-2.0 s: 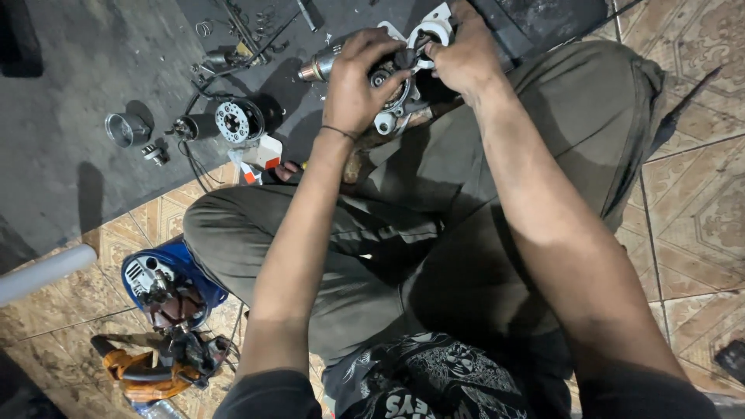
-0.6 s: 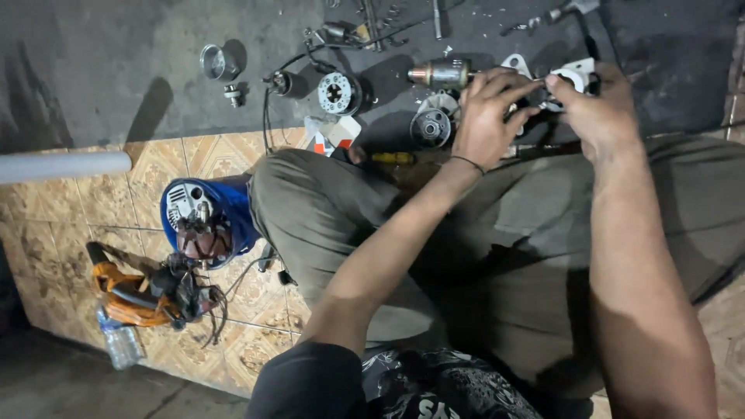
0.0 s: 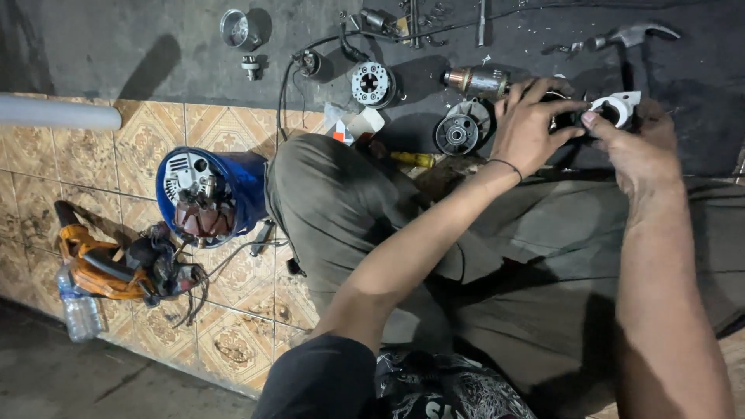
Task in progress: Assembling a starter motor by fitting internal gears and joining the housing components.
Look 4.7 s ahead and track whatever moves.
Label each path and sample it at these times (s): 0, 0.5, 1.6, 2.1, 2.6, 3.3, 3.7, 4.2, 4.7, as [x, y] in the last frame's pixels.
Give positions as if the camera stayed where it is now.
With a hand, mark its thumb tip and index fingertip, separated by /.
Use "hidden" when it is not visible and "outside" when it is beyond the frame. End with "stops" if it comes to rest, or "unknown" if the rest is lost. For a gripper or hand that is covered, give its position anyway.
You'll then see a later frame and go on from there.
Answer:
silver starter drive housing: [582, 119] [578, 122] [572, 120] [571, 120] [561, 122] [562, 121] [568, 121] [575, 123] [575, 120]
round ribbed gear cover: [462, 129] [462, 129] [462, 129] [462, 129] [462, 129] [454, 126] [515, 123] [549, 120] [554, 124]
left hand: [576, 136]/[582, 110] [575, 137]/[577, 112] [567, 120]/[564, 84] [553, 114]/[560, 81] [453, 154]/[451, 105] [460, 141]/[435, 150] [493, 159]/[499, 92] [526, 149]/[531, 88] [534, 157]/[530, 93]

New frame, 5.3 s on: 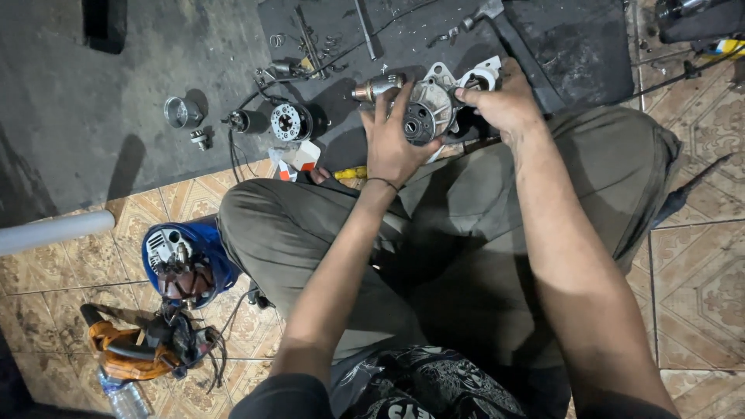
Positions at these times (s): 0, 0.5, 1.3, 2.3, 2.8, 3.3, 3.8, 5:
round ribbed gear cover: [424, 116] [422, 114] [418, 115] [421, 112] [431, 105] stops
left hand: [439, 144]/[412, 80] [442, 139]/[410, 79] [441, 136]/[413, 77] [442, 134]/[413, 79] [447, 129]/[417, 73] [445, 131]/[416, 72] [447, 129]/[417, 72] [455, 126]/[423, 71]
right hand: [464, 95]/[479, 72] [463, 94]/[477, 72] [467, 92]/[476, 72] [473, 97]/[486, 49] [472, 100]/[478, 62] [470, 98]/[484, 63] [478, 95]/[473, 63] [458, 102]/[463, 80]

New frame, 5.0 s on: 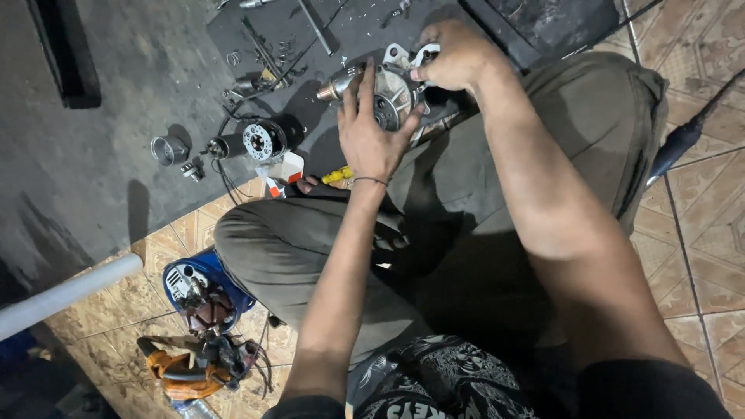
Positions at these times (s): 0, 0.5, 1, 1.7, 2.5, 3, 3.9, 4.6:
silver starter drive housing: [413, 77] [413, 78] [414, 80] [403, 76] [387, 64] [377, 65] [386, 72] [383, 73]
round ribbed gear cover: [390, 101] [389, 101] [388, 102] [374, 96] [371, 94] [374, 94] [374, 98] [381, 101]
left hand: [421, 110]/[370, 62] [420, 104]/[371, 65] [417, 105]/[370, 68] [402, 97]/[356, 65] [400, 94]/[359, 61] [401, 102]/[359, 63] [404, 100]/[359, 65] [406, 108]/[363, 66]
right hand: [422, 77]/[422, 50] [423, 76]/[420, 56] [426, 58]/[418, 54] [414, 73]/[411, 62] outside outside outside outside

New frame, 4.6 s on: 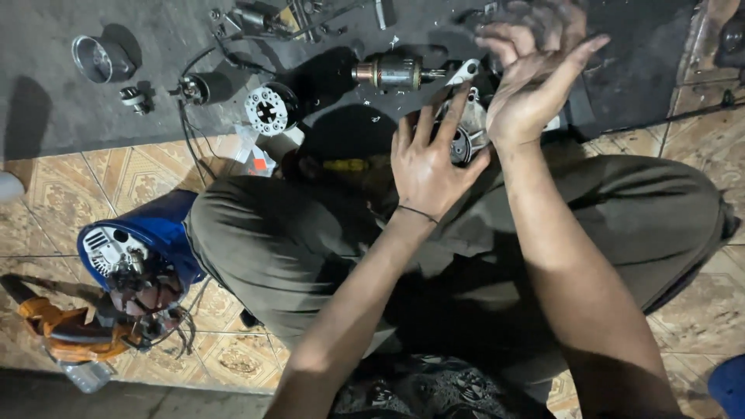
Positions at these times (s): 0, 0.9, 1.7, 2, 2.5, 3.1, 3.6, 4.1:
silver starter drive housing: [480, 102] [491, 108] [491, 111] [492, 109] [496, 121] [503, 121] [503, 123] [507, 127]
round ribbed gear cover: [463, 133] [467, 135] [469, 139] [471, 135] [468, 145] [473, 146] [479, 141] [480, 138]
left hand: [485, 148]/[463, 88] [493, 148]/[469, 90] [487, 150]/[471, 90] [490, 147]/[472, 87] [492, 157]/[467, 93] [479, 114]/[459, 122] [482, 107]/[463, 114] [486, 106]/[464, 115]
right hand: [601, 54]/[554, 6] [499, 102]/[519, 77] [484, 128]/[514, 85] [487, 122]/[515, 85] [485, 127]/[512, 89] [489, 135]/[523, 95] [512, 105]/[521, 86] [547, 57]/[534, 64]

